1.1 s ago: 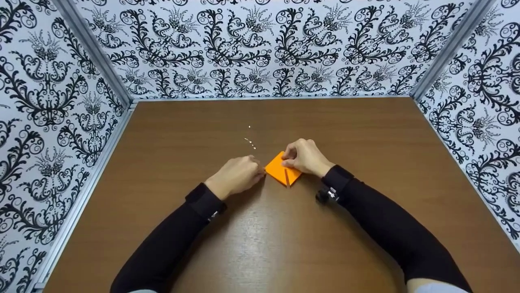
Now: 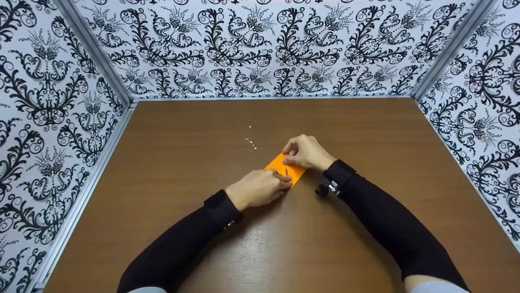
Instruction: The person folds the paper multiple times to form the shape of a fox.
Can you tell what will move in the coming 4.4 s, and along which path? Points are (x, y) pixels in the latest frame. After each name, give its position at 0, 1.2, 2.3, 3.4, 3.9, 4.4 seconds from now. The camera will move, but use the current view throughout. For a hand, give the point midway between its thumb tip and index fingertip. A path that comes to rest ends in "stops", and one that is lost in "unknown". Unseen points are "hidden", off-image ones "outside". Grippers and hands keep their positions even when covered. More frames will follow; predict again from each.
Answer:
folded orange paper: (284, 168) (286, 144) (284, 151) (284, 157) stops
left hand: (290, 192) (283, 171) (264, 140) (270, 151) (279, 160) (282, 174)
right hand: (284, 160) (288, 133) (287, 161) (288, 174) (292, 167) (297, 164)

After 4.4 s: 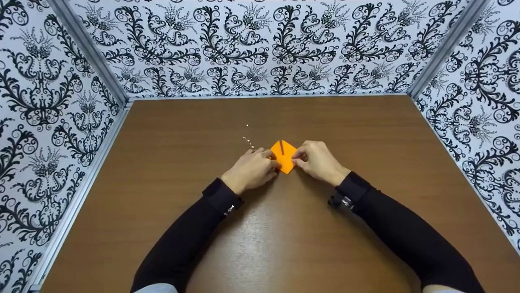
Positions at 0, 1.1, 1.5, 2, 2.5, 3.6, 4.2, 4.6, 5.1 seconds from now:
left hand: (279, 172) (279, 174) (279, 172) (279, 172) (279, 172) (282, 167) (285, 171) (279, 167) (264, 156)
right hand: (294, 163) (300, 157) (304, 153) (304, 153) (297, 156) (291, 166) stops

